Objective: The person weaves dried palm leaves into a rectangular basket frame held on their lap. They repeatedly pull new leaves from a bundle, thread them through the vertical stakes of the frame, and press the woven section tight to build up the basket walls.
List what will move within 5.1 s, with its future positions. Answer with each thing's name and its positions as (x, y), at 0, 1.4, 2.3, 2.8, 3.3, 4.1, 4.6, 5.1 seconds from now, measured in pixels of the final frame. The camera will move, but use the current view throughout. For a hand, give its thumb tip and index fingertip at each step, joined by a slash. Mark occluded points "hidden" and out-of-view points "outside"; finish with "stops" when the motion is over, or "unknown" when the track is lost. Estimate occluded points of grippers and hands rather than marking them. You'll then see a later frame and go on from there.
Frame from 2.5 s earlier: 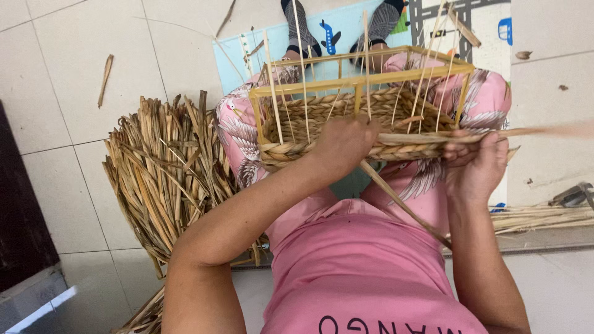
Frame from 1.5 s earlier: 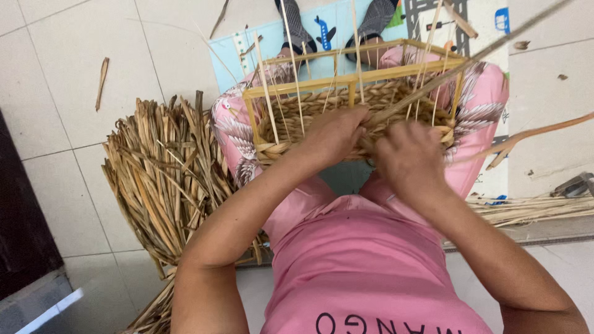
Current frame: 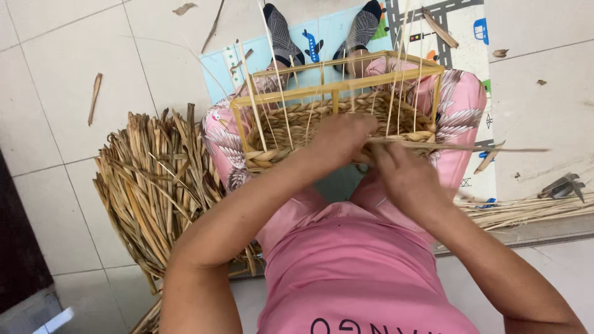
orange-tan dried leaf strand: hidden (506, 127) (497, 151) (510, 171) (498, 146) (495, 106) (497, 96) (510, 160)
gray-brown dried leaf strand: (459, 147) (379, 152) (475, 89) (495, 90) (497, 126) (440, 182) (440, 177) (409, 158)
left hand: (365, 156)/(364, 136) (370, 132)/(365, 133) (383, 136)/(378, 133) (380, 137)/(382, 134) (382, 129)/(390, 123) (397, 138)/(394, 137) (399, 135)/(400, 131) (406, 122)/(404, 119)
right hand: (378, 171)/(376, 145) (387, 140)/(392, 133) (394, 130)/(390, 116) (416, 136)/(414, 119) (417, 152)/(425, 143) (403, 132)/(395, 118) (434, 135)/(440, 113) (425, 165)/(432, 153)

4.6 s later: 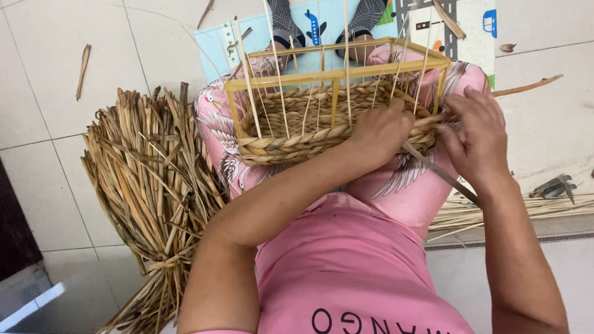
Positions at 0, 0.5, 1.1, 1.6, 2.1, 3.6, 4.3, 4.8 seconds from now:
rectangular woven basket with frame: (334, 102) (334, 105) (332, 102) (339, 102) (380, 90) (377, 85) (361, 98) (361, 98)
orange-tan dried leaf strand: (506, 92) (514, 159) (480, 164) (455, 167) (471, 149) (447, 134) (474, 167) (474, 167)
gray-brown dried leaf strand: (444, 173) (413, 153) (499, 74) hidden hidden hidden (453, 140) (453, 140)
long dried leaf with dark tip: hidden hidden hidden hidden hidden (173, 181) (207, 184) (170, 198)
left hand: (401, 129)/(402, 124) (409, 115)/(407, 113) (408, 126)/(412, 121) (426, 125)/(427, 123) (259, 99)/(257, 88) (175, 177)/(183, 188) (207, 185)/(215, 176) (107, 202)/(109, 199)
right hand: (437, 130)/(446, 107) (426, 161)/(435, 149) (416, 124)/(414, 113) (447, 124)/(449, 114) (470, 118)/(474, 105) (454, 103)/(460, 89) (288, 218)/(273, 197) (333, 182)/(323, 171)

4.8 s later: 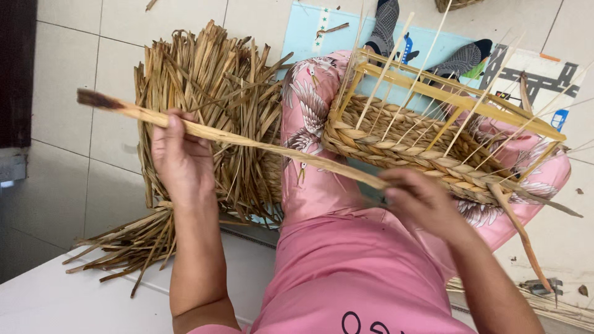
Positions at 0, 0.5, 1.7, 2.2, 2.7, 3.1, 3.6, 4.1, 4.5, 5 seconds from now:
rectangular woven basket with frame: (438, 128) (438, 128) (408, 116) (410, 114) (407, 112) (409, 115) (397, 115) (397, 115) (408, 117) (404, 120)
orange-tan dried leaf strand: (522, 234) (522, 234) (492, 197) (512, 240) (488, 196) (592, 167) (524, 112) (519, 148) (537, 178) (551, 203)
gray-brown dried leaf strand: (548, 202) hidden outside (589, 204) (578, 194) (579, 198) (580, 202) (587, 207) (593, 211) outside
long dried leaf with dark tip: (237, 140) (464, 168) outside outside outside outside (574, 240) (585, 235) (511, 197) (498, 196)
left hand: (178, 116)/(182, 114) (331, 135)/(325, 120) (488, 168)/(492, 157) (483, 185)/(486, 181) (488, 167)/(494, 155) (495, 170)/(491, 166) (487, 165)/(481, 164) (495, 167)/(491, 164) (511, 167)/(508, 162) (502, 179)/(500, 175)

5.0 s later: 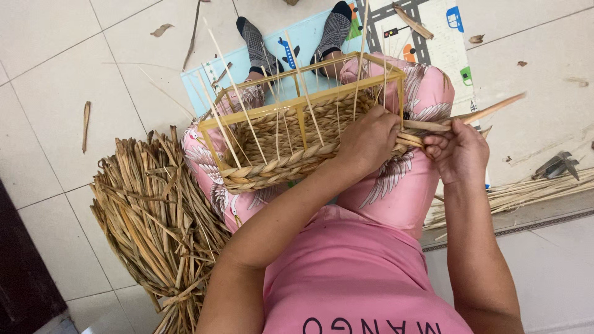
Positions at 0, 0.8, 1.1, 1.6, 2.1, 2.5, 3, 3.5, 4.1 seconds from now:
orange-tan dried leaf strand: (459, 120) hidden hidden (337, 170) (337, 170) (358, 201) (358, 201) (373, 164) (359, 167)
gray-brown dried leaf strand: (475, 102) (468, 82) hidden hidden hidden hidden hidden hidden hidden
long dried leaf with dark tip: (413, 140) (477, 94) (426, 77) (378, 44) (380, 41) (397, 47) (386, 102) (287, 165) (262, 208)
left hand: (397, 129)/(397, 124) (385, 133)/(386, 125) (385, 131)/(385, 124) (381, 101)/(371, 100) (386, 113)/(373, 100) (384, 135)/(385, 110) (388, 142)/(379, 123) (374, 145)/(368, 133) (358, 146)/(361, 138)
right hand: (456, 119)/(447, 121) (411, 130)/(412, 120) (402, 112)/(407, 104) (401, 108)/(387, 116) (405, 106)/(388, 115) (411, 102)/(405, 110) (399, 136)/(391, 134) (304, 218)/(295, 204) (388, 138)/(388, 129)

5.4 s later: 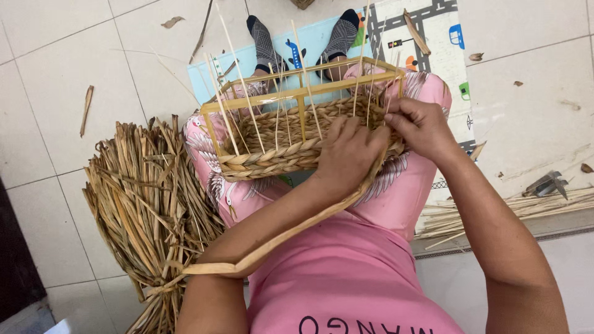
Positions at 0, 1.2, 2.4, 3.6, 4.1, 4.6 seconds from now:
long dried leaf with dark tip: (292, 232) (283, 121) (269, 166) (262, 175) hidden hidden
left hand: (375, 150)/(374, 137) (364, 181)/(373, 144) (349, 138)/(350, 133) (343, 145)/(347, 131) (352, 123)/(354, 116) (354, 143)/(352, 133)
right hand: (388, 118)/(385, 114) (383, 128)/(383, 122) (375, 115)/(371, 114) (360, 127)/(361, 121) (374, 134)/(370, 127) (367, 131)/(363, 126)

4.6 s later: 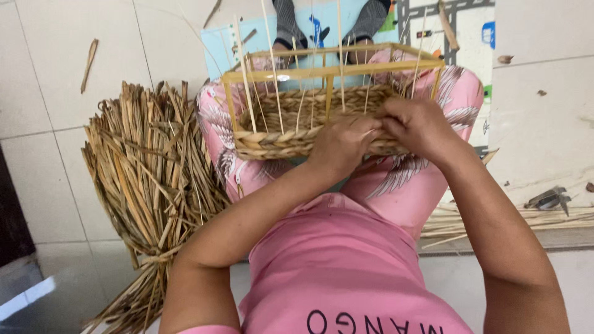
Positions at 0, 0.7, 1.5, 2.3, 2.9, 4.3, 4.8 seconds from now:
rectangular woven basket with frame: (330, 102) (342, 107) (351, 91) (352, 88) (353, 95) (344, 103) (344, 103)
long dried leaf with dark tip: hidden (320, 180) (338, 166) (333, 171) (329, 178) (324, 172) (324, 172)
long thin tan dried leaf: hidden hidden hidden hidden hidden (304, 100) (290, 124)
left hand: (374, 135)/(374, 124) (220, 130)/(221, 125) (208, 164)/(208, 159) (210, 155)/(212, 152) (215, 154)/(216, 154) (216, 162)/(216, 162) (117, 186)/(115, 188)
right hand: (386, 124)/(383, 118) (393, 111)/(395, 108) (415, 119)/(416, 118) (404, 122)/(404, 122) (393, 122)/(396, 122) (398, 74)/(402, 71) (428, 70)/(430, 74)

